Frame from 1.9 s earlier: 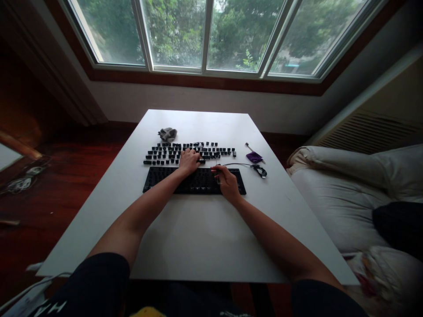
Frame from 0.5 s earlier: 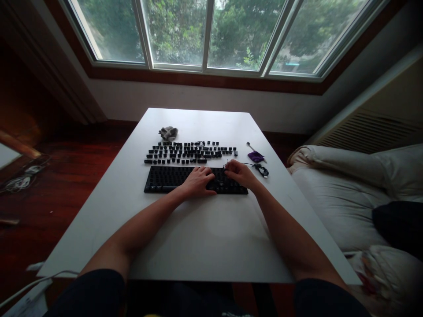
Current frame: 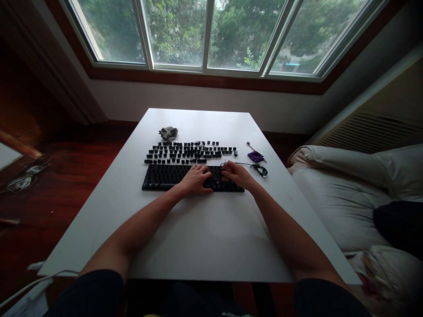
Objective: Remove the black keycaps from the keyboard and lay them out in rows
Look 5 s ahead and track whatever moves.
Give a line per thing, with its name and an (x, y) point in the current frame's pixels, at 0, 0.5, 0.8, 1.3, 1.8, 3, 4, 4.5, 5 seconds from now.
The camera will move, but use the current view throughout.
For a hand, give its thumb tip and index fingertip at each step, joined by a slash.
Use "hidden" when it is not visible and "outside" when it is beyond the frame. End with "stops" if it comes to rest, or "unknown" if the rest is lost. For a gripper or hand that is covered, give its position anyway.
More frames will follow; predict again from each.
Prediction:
wire keycap puller: (225, 167) (224, 174) (224, 173) (224, 170) (225, 171) (239, 166) (233, 166) stops
black keycap: hidden hidden hidden (220, 176) (221, 177) (211, 159) (214, 159) (213, 160) (211, 161)
left hand: (212, 191)/(212, 178) (216, 186)/(214, 177) (218, 185)/(218, 180) (219, 180)/(221, 174) (221, 182)/(225, 180) (212, 162)/(214, 161) (212, 161)/(215, 161) (224, 175)/(224, 175) (225, 191)/(224, 184)
right hand: (223, 174)/(225, 172) (222, 180)/(222, 179) (225, 173)/(225, 173) (226, 167)/(227, 168) (225, 167)/(227, 168) (246, 158)/(247, 161) (236, 162)/(235, 160) (233, 173)/(231, 170) (232, 172)/(233, 172)

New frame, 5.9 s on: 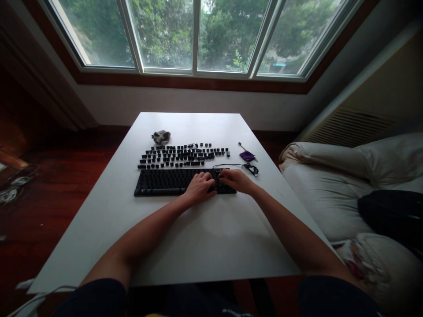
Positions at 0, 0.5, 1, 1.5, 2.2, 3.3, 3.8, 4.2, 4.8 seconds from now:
wire keycap puller: (221, 174) (226, 177) (225, 172) (227, 174) (233, 175) (235, 171) (230, 176) (231, 176) (232, 173)
black keycap: hidden hidden (221, 175) (224, 179) (211, 159) hidden (210, 163) stops
left hand: (216, 192)/(214, 187) (220, 189)/(217, 183) (219, 181)/(222, 173) (222, 185)/(228, 182) (209, 164)/(212, 162) (217, 172)/(217, 171) (224, 188)/(225, 183) (225, 185)/(224, 183) (225, 183)/(225, 180)
right hand: (222, 181)/(220, 179) (227, 178)/(228, 176) (226, 168)/(229, 169) (226, 171)/(230, 172) (235, 168)/(238, 169) (231, 176)/(233, 175) (230, 182)/(231, 179) (231, 179)/(231, 177) (233, 172)/(233, 172)

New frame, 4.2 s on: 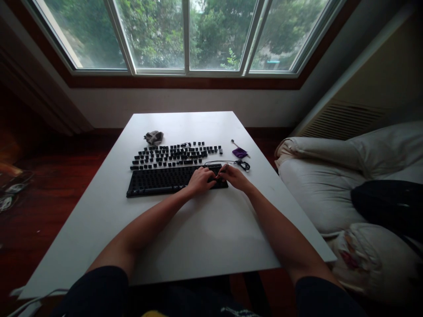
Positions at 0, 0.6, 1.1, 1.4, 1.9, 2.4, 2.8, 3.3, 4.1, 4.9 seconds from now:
wire keycap puller: (220, 173) (221, 169) (223, 172) (223, 173) (224, 174) (224, 174) (223, 174) (231, 165) stops
black keycap: hidden (217, 175) (219, 177) (219, 178) (214, 165) (207, 156) (207, 157) (207, 158) stops
left hand: (215, 182)/(214, 180) (215, 180)/(215, 177) (216, 181)/(220, 176) (216, 181)/(220, 179) (214, 169)/(216, 166) (205, 160)/(207, 159) (206, 160)/(208, 158) (213, 169)/(215, 168) (222, 181)/(221, 178) (221, 172)/(223, 169)
right hand: (220, 175)/(220, 173) (221, 169)/(223, 168) (222, 167)/(226, 169) (221, 169)/(225, 170) (224, 168)/(228, 169) (225, 168)/(229, 169) (225, 168)/(229, 169) (228, 169)/(229, 167) (225, 172)/(226, 169) (229, 164)/(232, 164)

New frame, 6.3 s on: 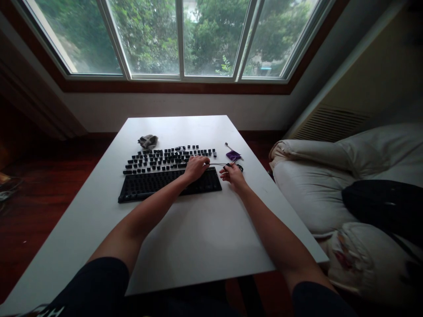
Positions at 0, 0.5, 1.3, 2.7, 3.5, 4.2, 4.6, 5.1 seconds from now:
black keyboard: (171, 184) (171, 184) (171, 184) (166, 187) (165, 187) stops
wire keycap puller: (225, 169) (225, 169) (218, 169) (102, 190) (106, 188) (116, 183) (118, 182) (129, 179)
black keycap: (208, 163) (205, 161) (197, 163) stops
black keycap: hidden hidden hidden hidden hidden (113, 190) (116, 187) (122, 186)
left hand: (209, 165)/(210, 164) (206, 161)/(207, 161) (179, 165)/(181, 165) (114, 195)/(118, 190) (113, 193)/(118, 191) (114, 192)/(119, 191) (113, 189)/(118, 185) (122, 192)/(123, 185)
right hand: (224, 166)/(228, 166) (224, 165)/(228, 167) (219, 165)/(221, 167) (103, 197)/(104, 196) (107, 191)/(107, 190) (115, 187)/(116, 186) (120, 180)/(121, 179) (128, 176)/(131, 177)

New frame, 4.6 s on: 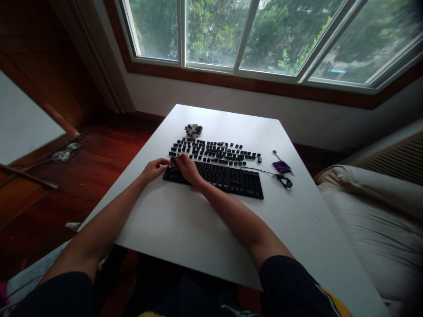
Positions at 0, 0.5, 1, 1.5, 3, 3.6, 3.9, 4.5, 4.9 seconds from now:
black keyboard: (212, 180) (213, 182) (215, 188) stops
wire keycap puller: (174, 161) (182, 162) (180, 164) (180, 164) (179, 164) (181, 164) (184, 165) (199, 157) (198, 159)
black keycap: (170, 166) (175, 166) (175, 167) (176, 167) (175, 167) (177, 168) (178, 168) (180, 167) (181, 167)
left hand: (167, 166)/(170, 164) (173, 171)/(174, 165) (177, 172)/(176, 165) (177, 172)/(176, 164) (174, 168)/(177, 167) (176, 170)/(177, 161) (177, 172)/(179, 167) (187, 183)/(191, 179) (180, 172)/(183, 164)
right hand: (177, 160)/(176, 160) (183, 158)/(183, 160) (182, 162)/(182, 162) (181, 163)/(182, 164) (181, 164)/(181, 164) (183, 163)/(184, 164) (185, 161)/(186, 163) (201, 152)/(201, 155) (199, 153)/(200, 157)

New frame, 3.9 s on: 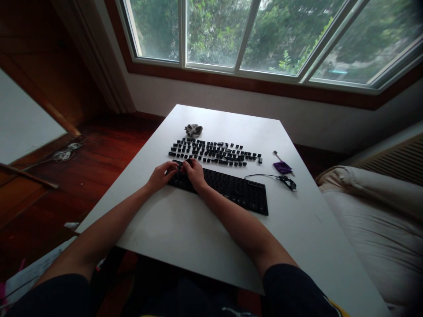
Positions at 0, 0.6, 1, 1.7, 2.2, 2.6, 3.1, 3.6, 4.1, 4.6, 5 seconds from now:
wire keycap puller: (184, 165) (198, 157) (197, 159) (194, 161) (192, 161) (192, 161) (185, 162) (174, 166) (174, 169) (184, 160) (188, 159)
black keycap: (177, 168) (179, 167) (181, 167) (168, 158) (168, 157) (169, 157) (170, 156) hidden hidden hidden hidden
left hand: (176, 172)/(178, 167) (186, 184)/(190, 179) (179, 172)/(182, 164) (170, 161)/(168, 157) (167, 160)/(170, 157) (168, 159)/(171, 156) (168, 158)/(170, 155) (172, 163)/(175, 162) (173, 163)/(176, 161) (174, 161)/(177, 160) (182, 165)/(183, 160)
right hand: (184, 161)/(186, 163) (200, 152)/(201, 155) (199, 153)/(200, 157) (193, 157)/(194, 158) (192, 157)/(193, 159) (192, 158)/(193, 159) (184, 164)/(183, 164) (174, 171)/(173, 168) (175, 177)/(173, 175) (185, 163)/(186, 160) (188, 160)/(190, 158)

